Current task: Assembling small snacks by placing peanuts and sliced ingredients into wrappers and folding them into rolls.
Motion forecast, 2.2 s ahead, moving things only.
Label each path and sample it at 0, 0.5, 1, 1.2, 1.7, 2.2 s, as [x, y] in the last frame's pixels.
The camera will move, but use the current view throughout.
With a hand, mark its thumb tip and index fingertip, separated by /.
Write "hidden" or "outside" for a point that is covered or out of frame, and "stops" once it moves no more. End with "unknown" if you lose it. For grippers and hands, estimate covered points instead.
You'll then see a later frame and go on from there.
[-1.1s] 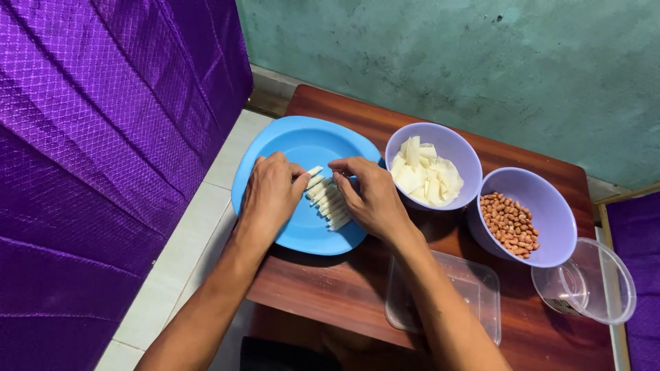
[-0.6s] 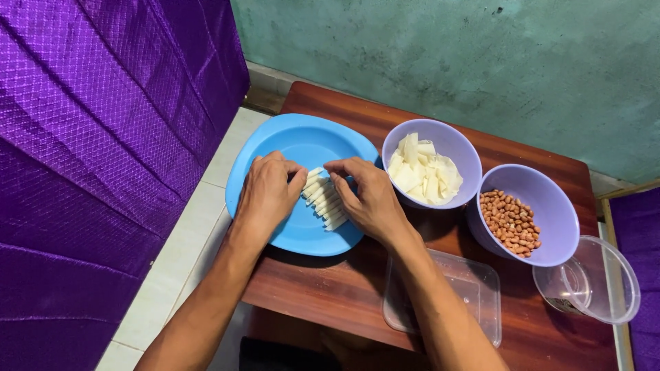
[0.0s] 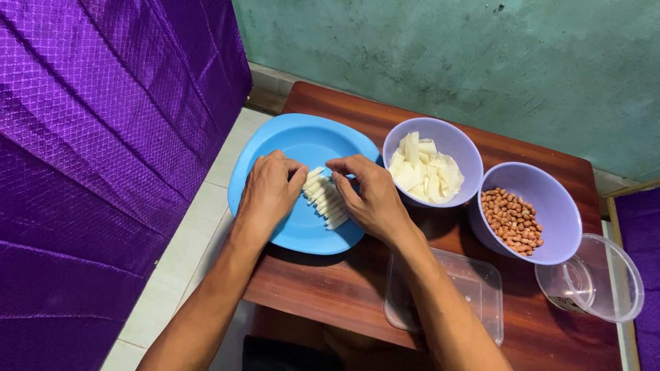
small white wrapper roll: [311, 175] [298, 182] stops
thin translucent white wrapper sheet: hidden hidden [431, 176] [440, 175] [476, 260] [467, 268]
left hand: [302, 169]/[302, 178] [382, 175]/[384, 169] [404, 174]/[410, 165] [421, 186]/[425, 155] [475, 258]/[482, 241] [468, 269]/[475, 262]
right hand: [337, 174]/[327, 167] [416, 165]/[412, 157] [452, 175]/[443, 172] [463, 180]/[453, 164] [498, 258]/[498, 232] [474, 268]/[482, 244]

